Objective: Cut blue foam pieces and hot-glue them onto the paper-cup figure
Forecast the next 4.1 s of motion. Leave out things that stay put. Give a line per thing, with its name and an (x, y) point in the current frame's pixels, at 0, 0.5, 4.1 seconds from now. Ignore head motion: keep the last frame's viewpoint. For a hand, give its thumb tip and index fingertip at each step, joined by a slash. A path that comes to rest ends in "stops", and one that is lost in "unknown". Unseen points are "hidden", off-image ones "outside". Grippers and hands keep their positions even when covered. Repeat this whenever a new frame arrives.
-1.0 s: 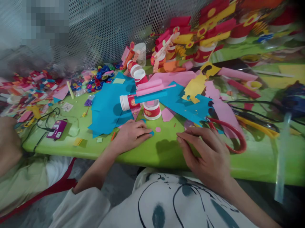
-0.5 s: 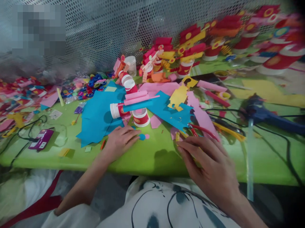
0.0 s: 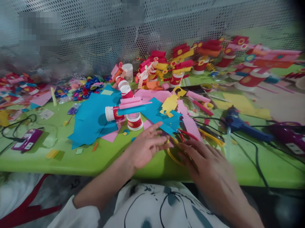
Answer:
smaller blue foam sheet: (161, 116) (166, 112) (187, 123)
left hand: (167, 139)/(164, 122) (163, 117)/(162, 114) (187, 137)/(185, 137)
right hand: (184, 152)/(179, 145) (184, 151)/(185, 149) unknown

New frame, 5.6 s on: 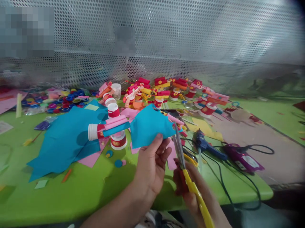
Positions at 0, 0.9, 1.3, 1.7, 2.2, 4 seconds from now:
scissors with red and yellow handles: (184, 168) (178, 163) (179, 163) (179, 165) (183, 170) (194, 190)
smaller blue foam sheet: (150, 127) (150, 129) (150, 129) (151, 129) (151, 128) (165, 139)
left hand: (161, 135)/(160, 135) (161, 136)/(162, 136) (161, 136)/(162, 137) (162, 136)/(160, 137) (165, 137)/(162, 137) (171, 142)/(168, 147)
right hand: (185, 189)/(177, 160) (178, 177)/(170, 154) (180, 176)/(170, 156) (182, 178)/(170, 160) (188, 185)/(174, 163) (202, 212)/(183, 184)

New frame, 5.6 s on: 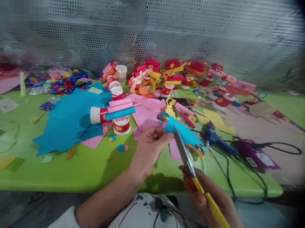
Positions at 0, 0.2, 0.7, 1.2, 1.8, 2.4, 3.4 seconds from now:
smaller blue foam sheet: (183, 133) (183, 133) (187, 138) (178, 138) (178, 139) (187, 141) (197, 152)
left hand: (177, 132)/(170, 137) (174, 132)/(169, 136) (171, 133)/(166, 138) (168, 129)/(165, 134) (171, 130)/(168, 132) (171, 132)/(167, 137) (175, 136)/(169, 142)

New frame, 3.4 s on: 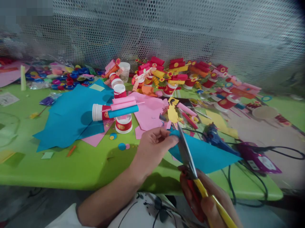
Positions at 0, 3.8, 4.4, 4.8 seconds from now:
scissors with red and yellow handles: (194, 176) (187, 178) (202, 155) (195, 156)
smaller blue foam sheet: (203, 154) (161, 155) stops
small blue foam disc cutout: hidden (158, 133) (157, 147) (157, 155)
left hand: (179, 137)/(173, 142) (158, 133)/(157, 137) (170, 160)/(165, 159) (170, 165)/(166, 164)
right hand: (209, 198)/(179, 170) (200, 195)/(175, 175) (176, 175)/(185, 158) (169, 167)/(176, 156)

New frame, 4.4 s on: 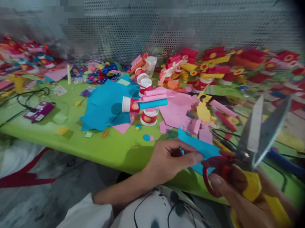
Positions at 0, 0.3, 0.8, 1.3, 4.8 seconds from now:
scissors with red and yellow handles: (245, 160) (236, 158) (222, 149) (211, 144) (210, 149)
small blue foam disc cutout: (188, 143) (187, 151) (185, 162) (188, 160) (184, 160)
left hand: (206, 156)/(197, 155) (204, 161)/(197, 161) (194, 164)/(192, 150) (192, 152)/(183, 155) (185, 169)/(181, 154)
right hand: (208, 175)/(219, 160) (201, 165)/(208, 156) (195, 159)/(202, 151) (191, 159)/(197, 151) (186, 155)/(195, 144)

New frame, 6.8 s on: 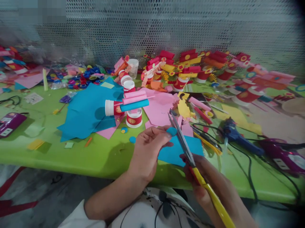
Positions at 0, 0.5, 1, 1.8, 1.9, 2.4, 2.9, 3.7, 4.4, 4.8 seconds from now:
scissors with red and yellow handles: (192, 165) (191, 164) (193, 164) (219, 145) (219, 144) (214, 143) (205, 146) (191, 172) (192, 176) (193, 178)
small blue foam disc cutout: (172, 131) (171, 132) (171, 132) (186, 161) (187, 161) (181, 148) (173, 146) (169, 136) (167, 140) (165, 139)
left hand: (173, 132)/(166, 139) (174, 133)/(167, 141) (171, 133)/(166, 139) (189, 166)/(177, 154) (191, 164)/(176, 156) (182, 147)/(175, 150) (175, 143)/(170, 146) (170, 137)/(163, 139) (168, 142)/(161, 142) (165, 141)/(159, 140)
right hand: (193, 185)/(183, 159) (195, 183)/(181, 158) (203, 186)/(182, 161) (186, 150)/(192, 146) (187, 147)/(194, 144) (186, 147)/(191, 144) (196, 153)/(185, 146) (208, 203)/(175, 166) (205, 207)/(176, 169) (210, 211)/(176, 171)

